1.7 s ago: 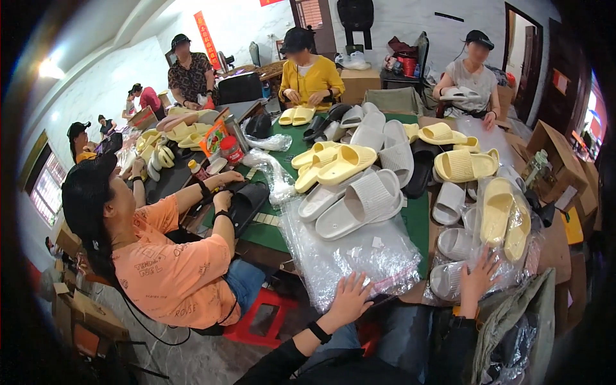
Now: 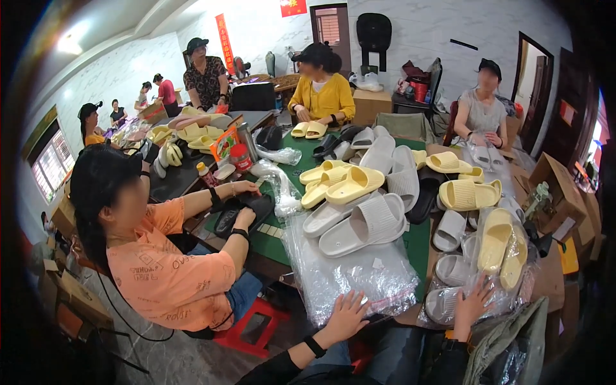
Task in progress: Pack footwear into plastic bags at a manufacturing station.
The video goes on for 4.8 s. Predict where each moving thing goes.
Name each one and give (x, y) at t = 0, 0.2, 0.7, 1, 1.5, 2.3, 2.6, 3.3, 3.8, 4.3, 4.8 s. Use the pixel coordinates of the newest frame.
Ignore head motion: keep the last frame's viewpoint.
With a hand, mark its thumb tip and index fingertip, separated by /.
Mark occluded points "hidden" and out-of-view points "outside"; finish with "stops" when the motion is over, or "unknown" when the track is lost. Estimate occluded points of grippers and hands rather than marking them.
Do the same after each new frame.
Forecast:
right hand: (462, 295)/(486, 273) (463, 294)/(487, 273) (421, 297)/(444, 280) (379, 295)/(388, 276) (373, 302)/(382, 285) (375, 295)/(383, 279) (378, 299)/(386, 281) (374, 298)/(383, 281) (372, 298)/(379, 280) (478, 264)/(498, 247) (494, 261)/(496, 257)

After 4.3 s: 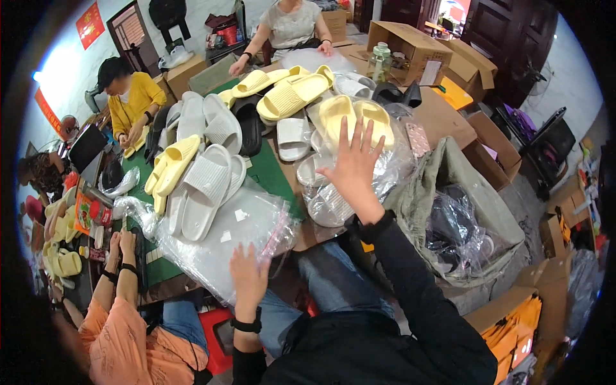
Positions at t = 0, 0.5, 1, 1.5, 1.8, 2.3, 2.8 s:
yellow slippers in a clear plastic bag: (355, 122) (345, 120) (315, 104) (247, 192) (268, 188) (263, 192) (268, 187)
left hand: (269, 263)/(251, 245) (314, 248)/(307, 224) (310, 244)/(288, 219) (257, 230)/(276, 222) (280, 232)/(285, 221) (282, 236)/(288, 237) (278, 223)/(272, 221)
right hand: (330, 151)/(340, 124) (350, 138)/(351, 133) (375, 106)/(374, 98) (283, 246)/(270, 236) (358, 114)/(367, 100) (374, 116)/(397, 111) (325, 103)/(341, 90)

